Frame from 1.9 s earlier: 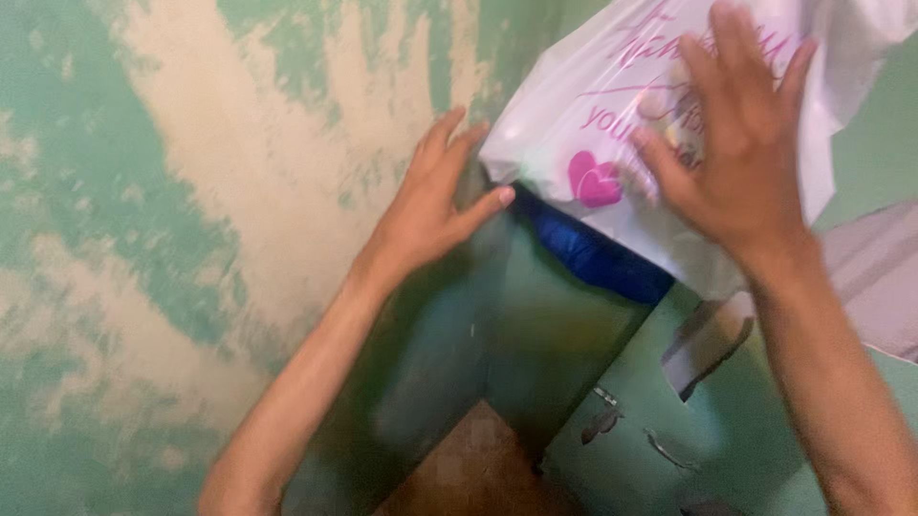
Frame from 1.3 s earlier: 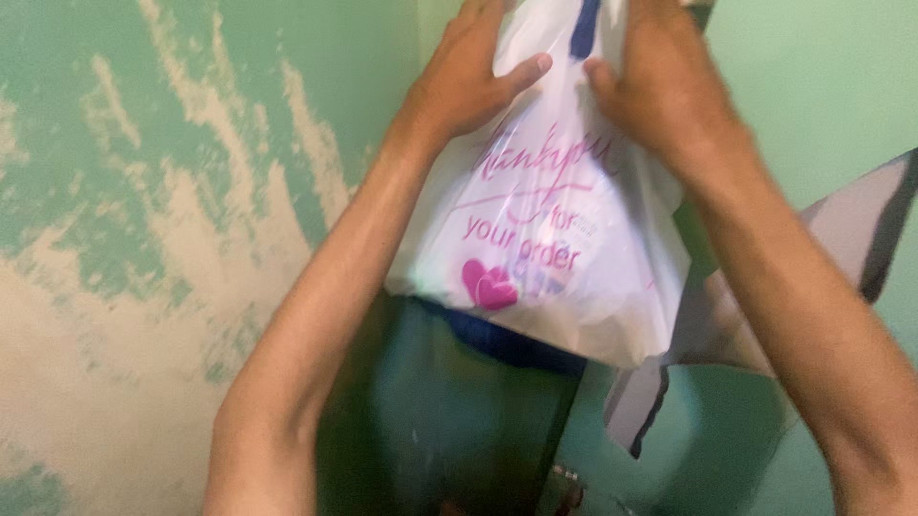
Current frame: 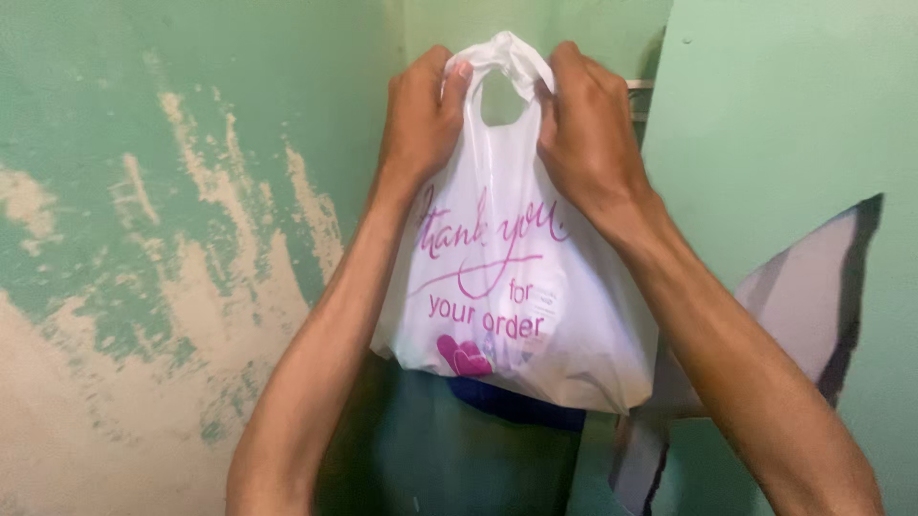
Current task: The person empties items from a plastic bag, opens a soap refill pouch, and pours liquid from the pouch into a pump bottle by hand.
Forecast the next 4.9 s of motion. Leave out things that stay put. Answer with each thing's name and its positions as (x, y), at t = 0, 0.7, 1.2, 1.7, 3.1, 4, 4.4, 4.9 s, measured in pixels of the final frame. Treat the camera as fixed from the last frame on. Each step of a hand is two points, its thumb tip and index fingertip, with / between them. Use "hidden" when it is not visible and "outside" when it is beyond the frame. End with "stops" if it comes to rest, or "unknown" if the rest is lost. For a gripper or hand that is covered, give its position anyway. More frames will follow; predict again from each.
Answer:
white plastic bag with pink lettering: (509, 258) (463, 430) outside hidden hidden hidden hidden hidden
left hand: (464, 61)/(449, 85) (426, 265)/(403, 281) (327, 494)/outside unknown
right hand: (550, 89)/(560, 87) (528, 281)/(533, 281) (478, 501)/(478, 488) unknown

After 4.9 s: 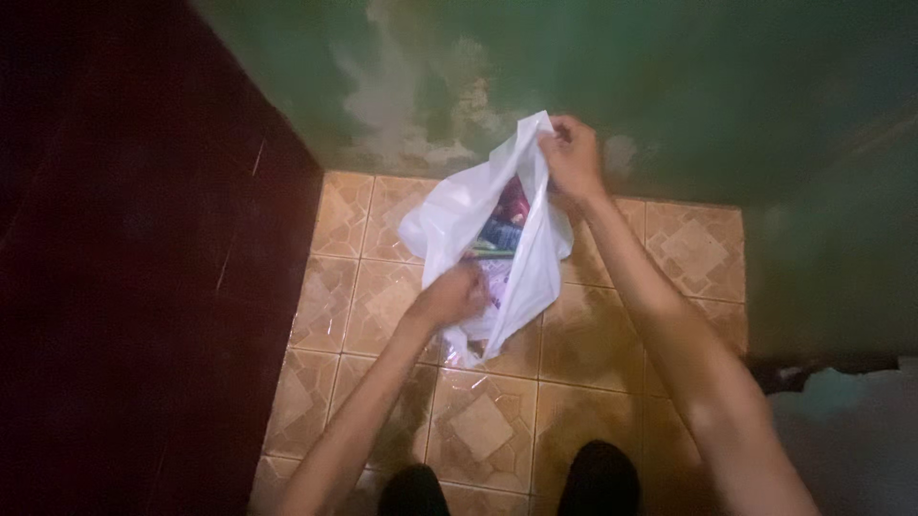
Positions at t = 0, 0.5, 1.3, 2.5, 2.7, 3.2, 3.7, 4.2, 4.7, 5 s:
white plastic bag with pink lettering: (491, 239) (488, 260) (502, 260) (499, 267) (496, 266) (502, 256) (522, 166) stops
purple Lux soap refill pouch: (492, 280) (492, 280) (492, 280) (492, 280) (492, 280) (535, 280) (504, 259) (486, 202) hidden hidden
small white pouch cap: hidden hidden hidden hidden hidden hidden (468, 235) (442, 167) (390, 27) outside
left hand: (483, 296)/(480, 285) (479, 266)/(471, 222) (481, 272)/(480, 262) (539, 357)/(548, 320) (546, 354)/(553, 325) (534, 293)/(535, 282) (482, 245)/(472, 232) (461, 200)/(460, 202) (383, 51)/(389, 56) (279, 6)/(293, 12)
right hand: (542, 135)/(542, 124) (505, 286)/(493, 250) (580, 292)/(564, 236) (575, 338)/(546, 284) (579, 315)/(553, 281) (595, 266)/(587, 257) (542, 264)/(548, 237) (528, 185)/(529, 190) (517, 3)/(514, 21) outside

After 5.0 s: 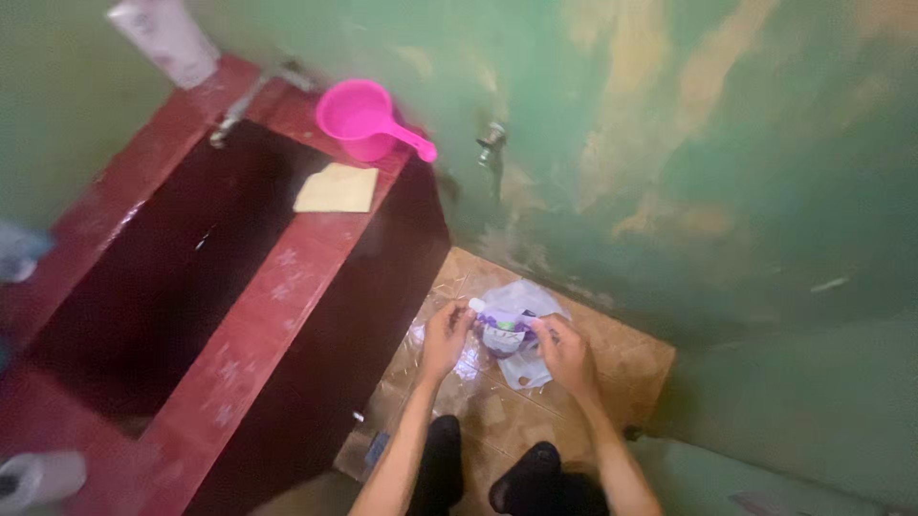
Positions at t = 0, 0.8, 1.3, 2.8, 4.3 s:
purple Lux soap refill pouch: (503, 334) (394, 411) (380, 367) (358, 422) (358, 422)
white soap dispenser bottle: (46, 477) (46, 477) (46, 477) (46, 477) outside
small white pouch cap: (476, 305) (349, 421) (344, 381) (316, 433) (316, 433)
left hand: (471, 314)/(474, 310) (381, 367)/(381, 357) (379, 339)/(377, 332) (348, 367)/(311, 365) outside
right hand: (536, 328)/(531, 327) (438, 348)/(436, 343) (418, 303)/(419, 301) (375, 332)/(366, 311) outside

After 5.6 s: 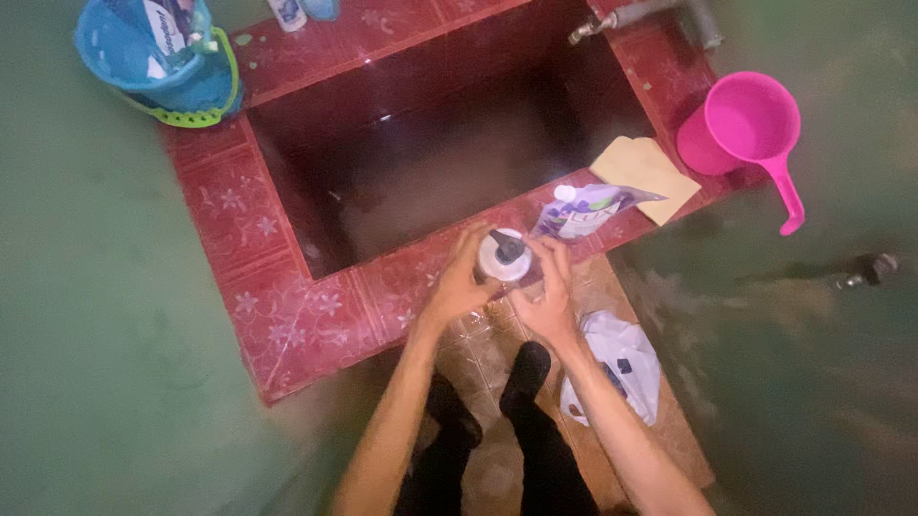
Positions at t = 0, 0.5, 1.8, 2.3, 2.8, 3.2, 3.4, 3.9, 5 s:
white soap dispenser bottle: (505, 258) (503, 254) (503, 265) (494, 264) (493, 266) (491, 266) (491, 265) (491, 265) (473, 263)
black pump head with white tube: (506, 247) (513, 242) (524, 263) (529, 264) (553, 269) (565, 273) (571, 273) (564, 275) (549, 285)
left hand: (499, 283)/(494, 227) (525, 278)/(496, 223) (508, 296)/(503, 236) (511, 294)/(490, 233) (506, 295)/(484, 234) (503, 292)/(481, 233) (504, 293)/(480, 235) (506, 293)/(480, 234) (494, 296)/(456, 233)
right hand: (513, 284)/(525, 240) (493, 256)/(516, 226) (513, 273)/(519, 244) (525, 278)/(519, 249) (545, 287)/(547, 254) (559, 290)/(560, 258) (565, 290)/(567, 259) (558, 280)/(562, 263) (542, 296)/(549, 279)

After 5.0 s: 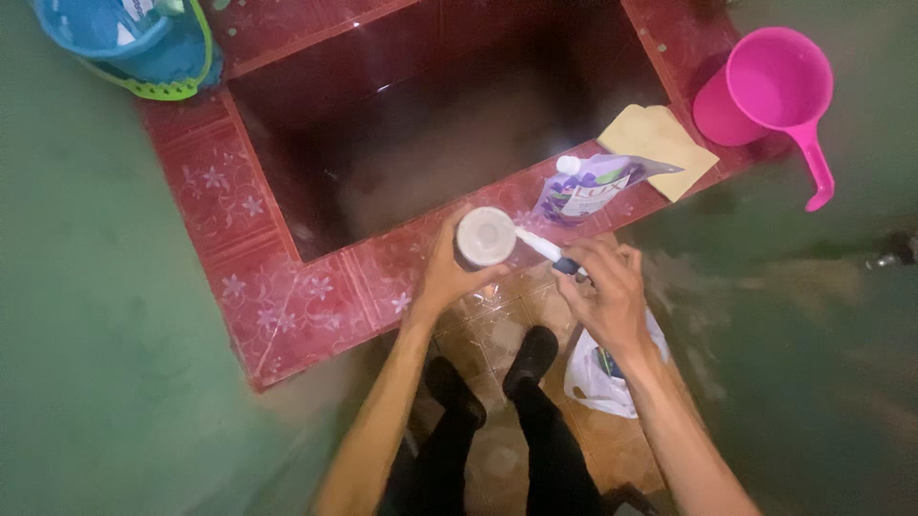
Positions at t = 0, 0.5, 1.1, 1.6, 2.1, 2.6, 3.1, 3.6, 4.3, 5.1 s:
purple Lux soap refill pouch: (590, 188) (590, 188) (590, 188) (590, 188) (590, 188) (590, 188) (590, 188) (687, 157) (704, 158) (718, 159)
white soap dispenser bottle: (485, 238) (486, 237) (480, 235) (478, 237) (478, 239) (472, 238) (556, 167) stops
black pump head with white tube: (564, 264) (560, 266) (558, 256) (525, 233) (523, 236) (526, 232) (607, 137) stops
small white pouch cap: (568, 165) (568, 165) (568, 165) (568, 165) (568, 165) (568, 165) (568, 165) (717, 132) (696, 129) (694, 126)
left hand: (506, 273)/(468, 206) (503, 272)/(465, 208) (498, 265)/(460, 201) (499, 265)/(460, 203) (503, 270)/(458, 204) (499, 270)/(452, 204) (527, 229)/(493, 173) (623, 152)/(631, 126) (632, 132)/(607, 135) (636, 145)/(628, 126)
right hand: (556, 274)/(564, 257) (548, 280)/(556, 263) (543, 263)/(557, 254) (518, 245)/(530, 228) (513, 248)/(533, 233) (516, 248)/(532, 232) (607, 215)/(635, 197) (674, 143)/(666, 126) (694, 133)/(669, 132) (704, 135)/(682, 136)

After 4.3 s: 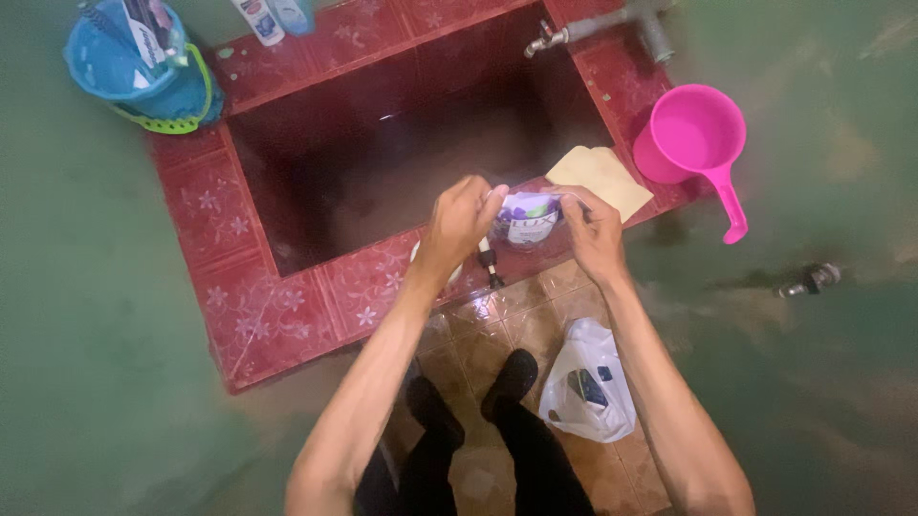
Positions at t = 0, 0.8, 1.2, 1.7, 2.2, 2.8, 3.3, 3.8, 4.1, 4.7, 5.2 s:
purple Lux soap refill pouch: (529, 218) (533, 220) (533, 227) (525, 238) (530, 259) (527, 254) (530, 263) (527, 263) stops
small white pouch cap: (498, 193) (494, 192) (492, 193) (477, 198) (420, 224) stops
left hand: (505, 190)/(488, 191) (502, 202)/(496, 185) (499, 204)/(499, 183) (486, 211)/(491, 189) (428, 225)/(426, 218) (444, 240)/(433, 218) (513, 281)/(494, 247) (515, 279)/(482, 240) (514, 276)/(478, 239) (517, 276)/(471, 240) (516, 268)/(467, 236)
right hand: (562, 195)/(547, 192) (568, 197)/(556, 196) (570, 203)/(563, 202) (569, 215)/(562, 213) (578, 241)/(571, 241) (565, 247)/(557, 246) (562, 242)/(552, 247) (544, 212)/(538, 223) (531, 204)/(523, 214) (524, 198)/(522, 209) (519, 189)/(517, 197)

